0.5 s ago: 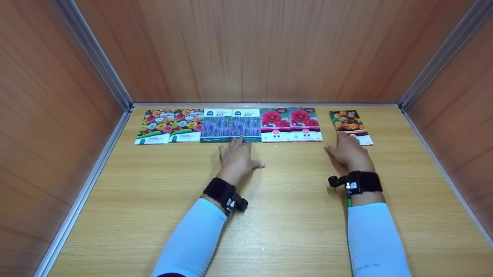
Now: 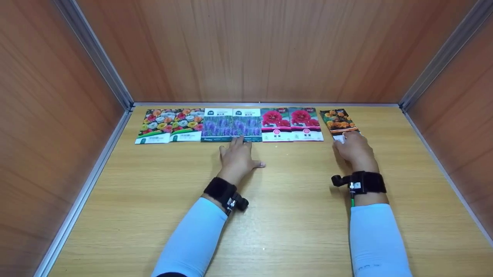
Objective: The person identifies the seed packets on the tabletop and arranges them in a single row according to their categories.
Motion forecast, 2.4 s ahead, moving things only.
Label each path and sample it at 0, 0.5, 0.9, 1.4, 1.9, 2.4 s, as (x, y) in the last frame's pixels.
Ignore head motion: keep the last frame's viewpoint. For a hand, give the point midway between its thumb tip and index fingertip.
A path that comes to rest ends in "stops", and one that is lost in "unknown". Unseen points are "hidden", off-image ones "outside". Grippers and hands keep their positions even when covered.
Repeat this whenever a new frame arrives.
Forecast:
right hand: (337, 138) (332, 140) (327, 141) (325, 142) (325, 141) (323, 137)

